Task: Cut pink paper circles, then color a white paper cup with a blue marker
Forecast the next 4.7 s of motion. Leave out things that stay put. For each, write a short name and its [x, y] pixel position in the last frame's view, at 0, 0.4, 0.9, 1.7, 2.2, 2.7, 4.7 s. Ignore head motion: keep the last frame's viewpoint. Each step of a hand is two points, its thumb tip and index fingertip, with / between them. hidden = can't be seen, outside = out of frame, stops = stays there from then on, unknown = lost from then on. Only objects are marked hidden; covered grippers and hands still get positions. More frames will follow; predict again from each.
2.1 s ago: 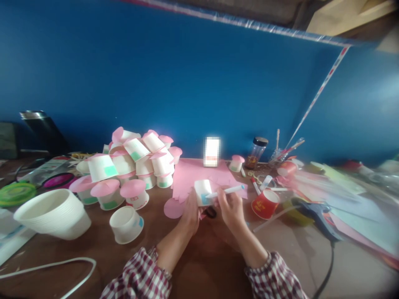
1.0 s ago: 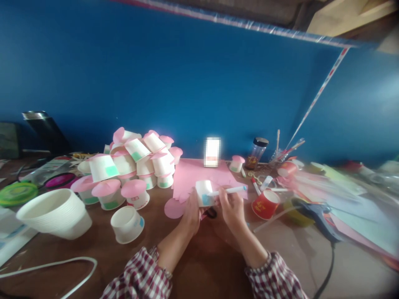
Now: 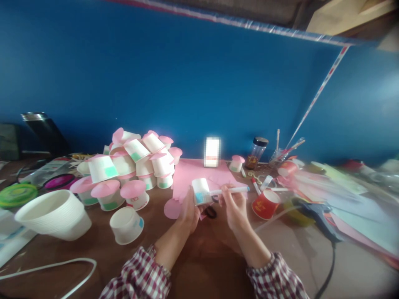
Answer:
right hand: [225, 185]/[221, 190] [215, 191]/[215, 193] [214, 192]/[213, 194] [221, 187]/[219, 193] [220, 187]/[219, 196] [223, 186]/[219, 191] [218, 189]/[217, 200]

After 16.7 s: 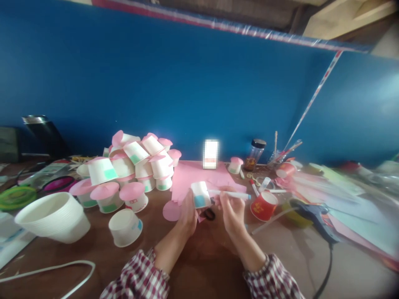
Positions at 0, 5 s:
left hand: [193, 188]/[203, 190] [194, 191]/[200, 199]
right hand: [220, 192]/[218, 193] [215, 198]/[213, 198]

